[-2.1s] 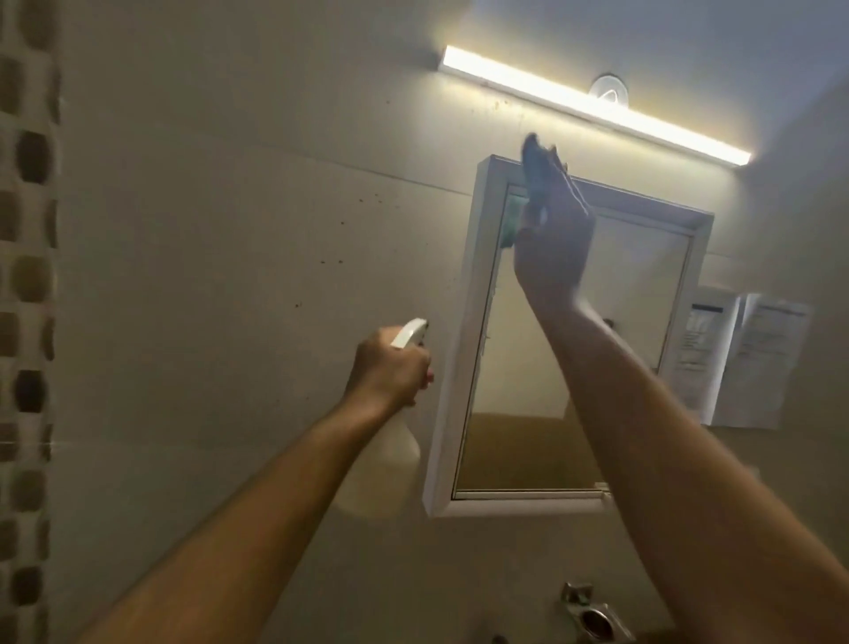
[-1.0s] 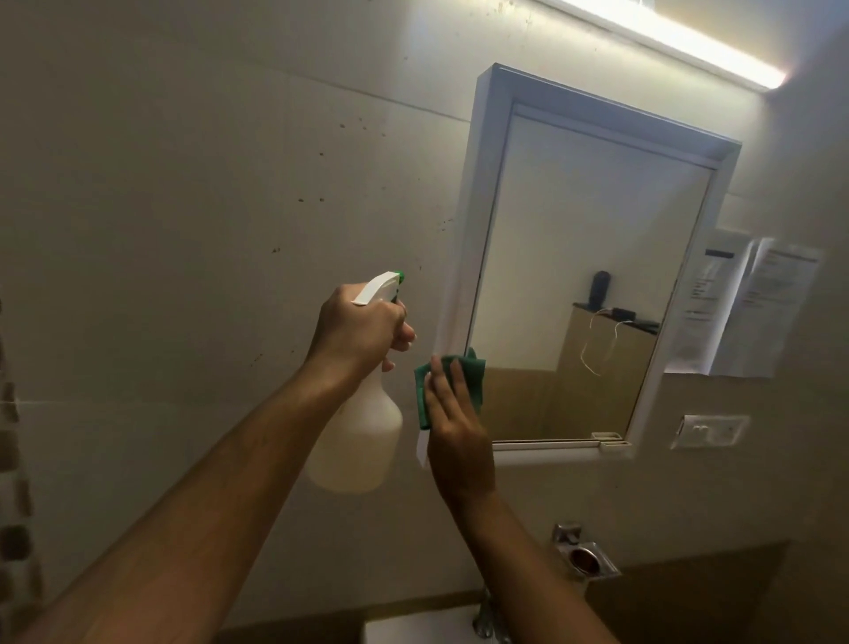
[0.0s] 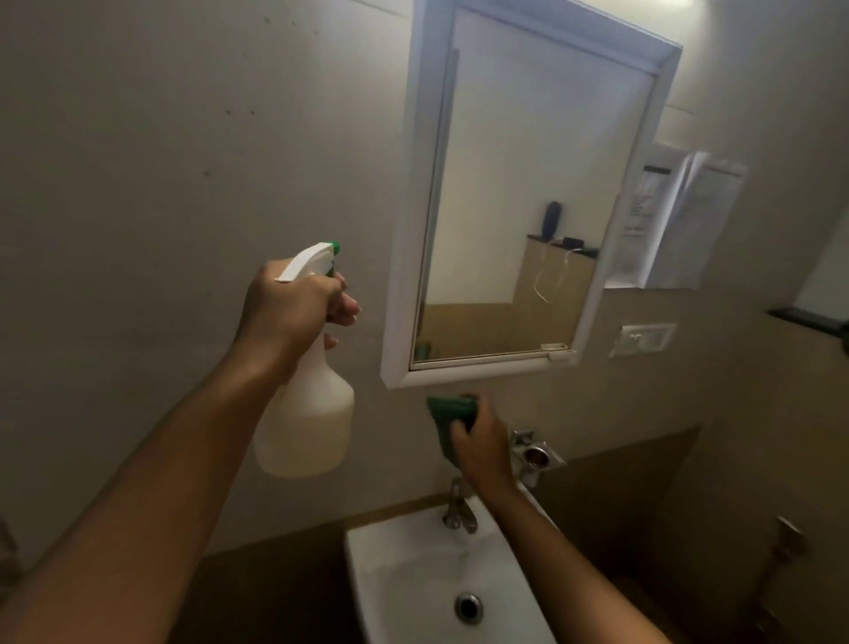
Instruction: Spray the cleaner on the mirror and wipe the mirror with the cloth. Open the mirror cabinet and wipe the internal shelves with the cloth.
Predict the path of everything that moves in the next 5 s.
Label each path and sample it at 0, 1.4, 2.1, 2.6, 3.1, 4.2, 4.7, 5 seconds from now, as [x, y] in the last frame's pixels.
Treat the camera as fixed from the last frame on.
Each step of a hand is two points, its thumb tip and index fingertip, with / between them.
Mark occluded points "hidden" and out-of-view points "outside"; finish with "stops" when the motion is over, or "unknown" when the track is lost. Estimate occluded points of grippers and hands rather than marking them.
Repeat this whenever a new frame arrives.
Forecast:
translucent spray bottle with green nozzle: [310, 388] [326, 436] [566, 519] [750, 537] [582, 425] [524, 442] [542, 433] [553, 420]
green cloth: [448, 422] [566, 402] [665, 495] [676, 420] [584, 330] [551, 301] [576, 295] [596, 295]
mirrored cabinet door: [528, 199] [530, 206] [602, 206] [366, 268] stops
left hand: [329, 294]/[345, 286] [350, 345]/[360, 335] [607, 410]/[594, 373] [756, 416]/[747, 389] [574, 344]/[583, 333] [502, 368]/[500, 363] [529, 361]/[528, 357] [553, 351]/[553, 358]
right hand: [458, 422]/[462, 396] [572, 345]/[578, 374] [621, 436]/[624, 451] [675, 400]/[663, 392] [588, 329]/[593, 288] [551, 304]/[544, 288] [576, 295]/[572, 279] [595, 295]/[592, 278]

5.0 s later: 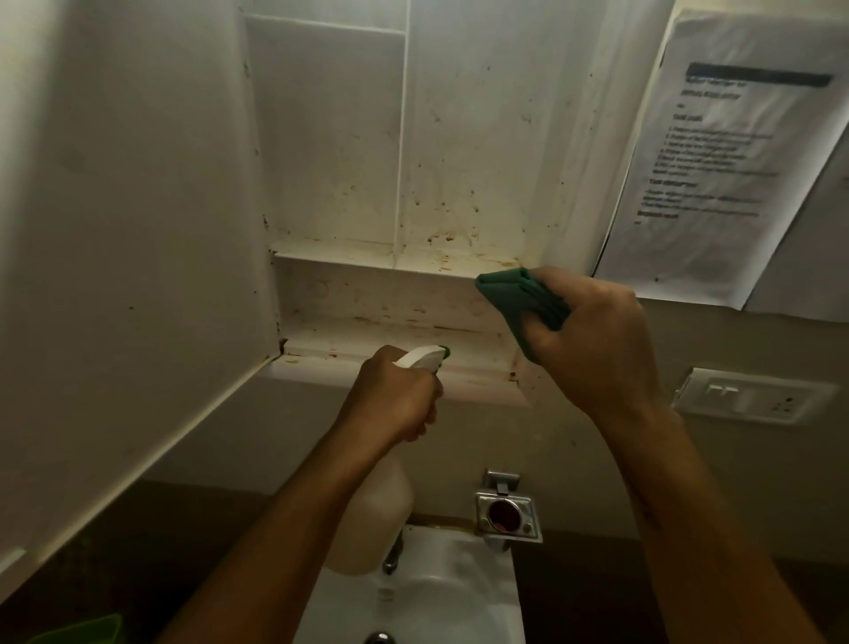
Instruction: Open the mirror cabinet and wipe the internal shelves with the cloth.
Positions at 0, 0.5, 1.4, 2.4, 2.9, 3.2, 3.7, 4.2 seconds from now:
translucent spray bottle with green nozzle: [381, 483] [296, 431] [254, 427] [293, 403] [289, 419] [274, 450] [299, 436] [354, 415]
green cloth: [519, 301] [429, 333] [314, 313] [396, 343] [440, 346] [426, 303] [452, 331] [480, 347]
left hand: [434, 378]/[437, 388] [332, 314]/[346, 309] [274, 320]/[293, 306] [308, 320]/[326, 298] [308, 327]/[326, 310] [292, 339]/[302, 329] [308, 344]/[314, 336] [375, 335]/[376, 324]
right hand: [514, 300]/[521, 270] [448, 336]/[449, 333] [313, 327]/[303, 320] [402, 342]/[400, 360] [440, 348]/[449, 362] [439, 279]/[437, 290] [480, 290]/[462, 309] [511, 319]/[488, 323]

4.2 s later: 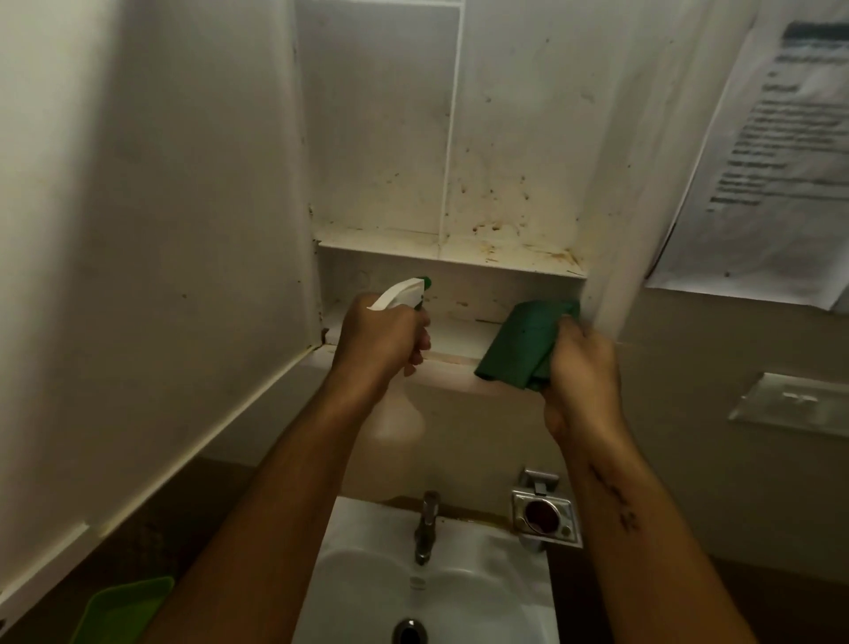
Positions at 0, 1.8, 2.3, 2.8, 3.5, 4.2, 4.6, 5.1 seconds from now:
translucent spray bottle with green nozzle: [394, 409] [326, 410] [334, 412] [354, 406] [338, 405] [314, 417] [313, 421] [298, 415]
green cloth: [527, 344] hidden hidden hidden [487, 318] [366, 314] [364, 311] [348, 312]
left hand: [417, 328]/[418, 317] [353, 324]/[371, 313] [361, 323]/[378, 308] [375, 328]/[396, 312] [362, 325]/[382, 308] [338, 323]/[360, 304] [337, 325]/[362, 305] [316, 318]/[341, 296]

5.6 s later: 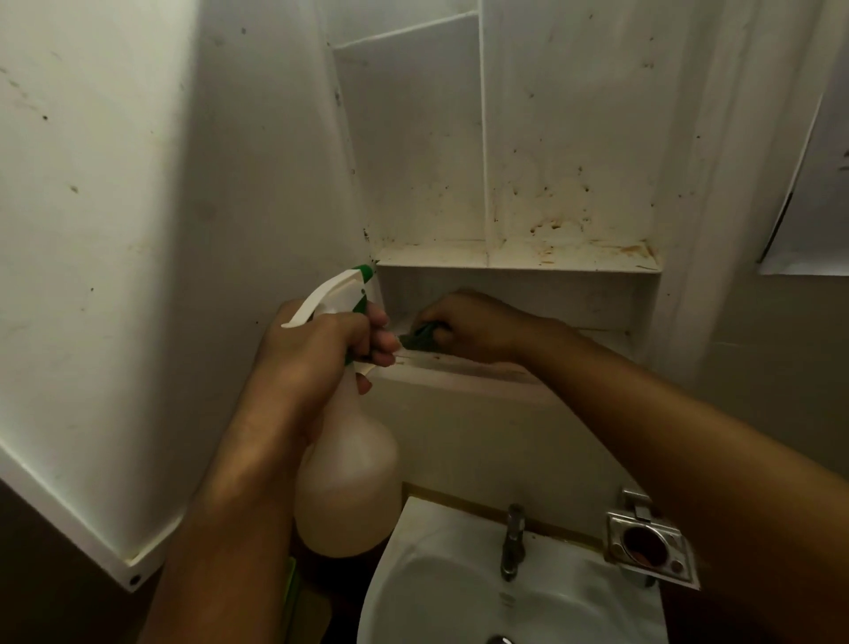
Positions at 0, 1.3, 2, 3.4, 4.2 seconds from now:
translucent spray bottle with green nozzle: [348, 438] [383, 444] [355, 401] [361, 392] [365, 403]
green cloth: [423, 339] [452, 296] [396, 301] [411, 345] [431, 339]
left hand: [363, 340]/[383, 320] [393, 337]/[404, 340] [362, 307]/[383, 292] [369, 295]/[388, 281] [375, 313]/[393, 300]
right hand: [431, 334]/[415, 337] [463, 285]/[460, 278] [406, 289]/[392, 276] [422, 350]/[392, 344] [433, 339]/[418, 333]

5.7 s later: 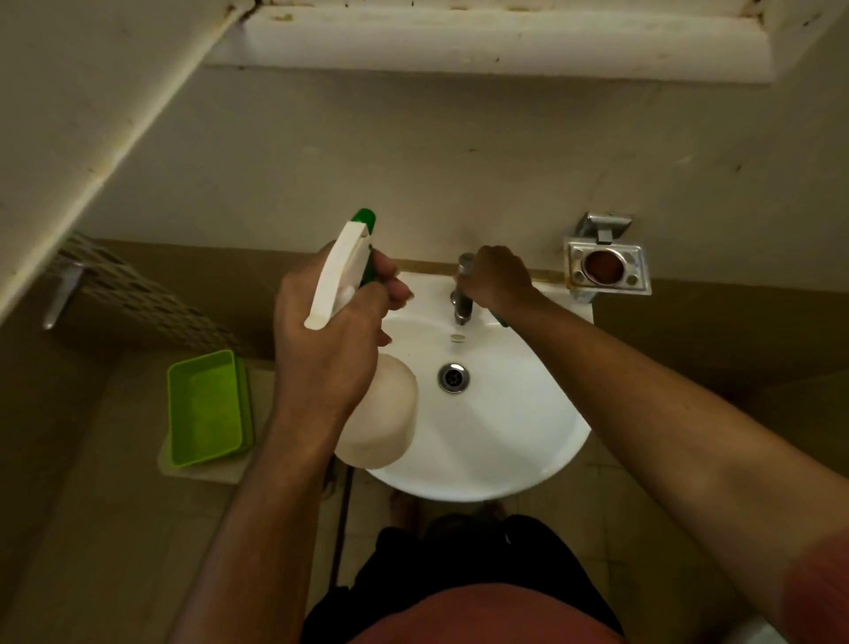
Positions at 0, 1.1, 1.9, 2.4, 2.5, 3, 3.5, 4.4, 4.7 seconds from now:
translucent spray bottle with green nozzle: [378, 378] [378, 376] [375, 383] [378, 382] [375, 382] [375, 380] [372, 382] [371, 395] [373, 397]
green cloth: [501, 320] [493, 334] [481, 328] [456, 335] [468, 330] [462, 333] [485, 379] [466, 358] [469, 337]
left hand: [373, 284]/[392, 270] [373, 294]/[395, 280] [368, 305]/[389, 290] [372, 300]/[393, 288] [370, 302]/[391, 289] [372, 298]/[389, 285] [366, 303]/[385, 289] [368, 310]/[385, 296] [369, 311]/[386, 297]
right hand: [462, 274]/[470, 273] [486, 328]/[506, 317] [497, 323]/[485, 318] [477, 324]/[459, 315] [489, 321]/[470, 314] [486, 322]/[465, 313] [464, 344]/[468, 357] [453, 357]/[473, 369] [463, 339]/[477, 344]

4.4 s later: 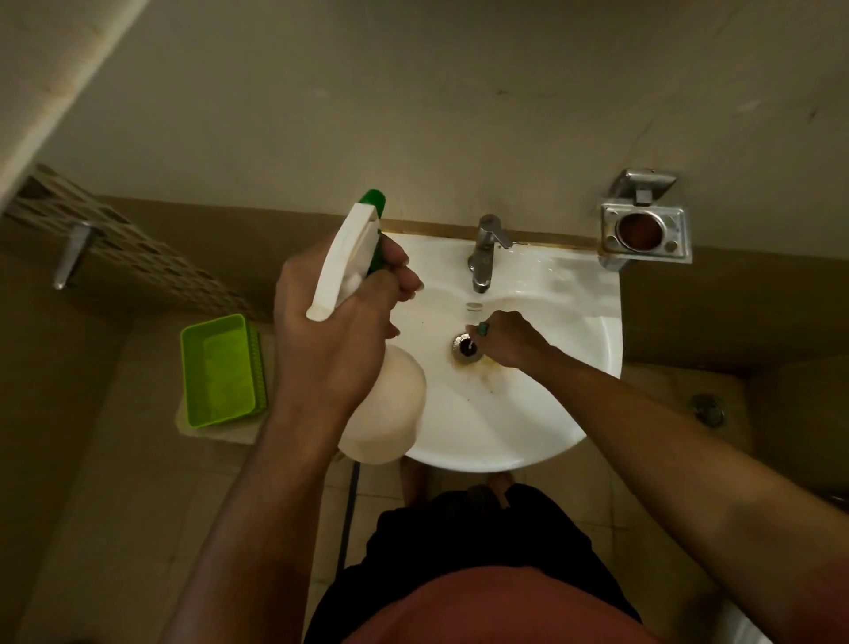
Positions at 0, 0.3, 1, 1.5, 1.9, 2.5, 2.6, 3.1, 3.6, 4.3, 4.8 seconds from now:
translucent spray bottle with green nozzle: [389, 368] [391, 370] [390, 361] [391, 352] [391, 359] [403, 341] [408, 332] [433, 207] [527, 98] [661, 38] [473, 130]
green cloth: [483, 328] [488, 306] [473, 322] [516, 237] [503, 228] [499, 247] [504, 250] [708, 54] hidden hidden hidden
chrome faucet handle: [495, 231] [495, 231] [495, 231] [495, 229] [490, 230] [503, 237] [506, 239] [542, 259] stops
left hand: [385, 275]/[405, 259] [387, 275]/[406, 261] [389, 269]/[408, 254] [385, 259]/[407, 246] [386, 268]/[408, 255] [404, 232]/[426, 216] [413, 211]/[435, 197] outside outside outside outside
right hand: [470, 326]/[490, 339] [481, 308]/[496, 314] [468, 320]/[479, 333] [491, 238]/[526, 233] [498, 239]/[516, 232] [469, 227]/[496, 230] [484, 224]/[499, 223] outside unknown

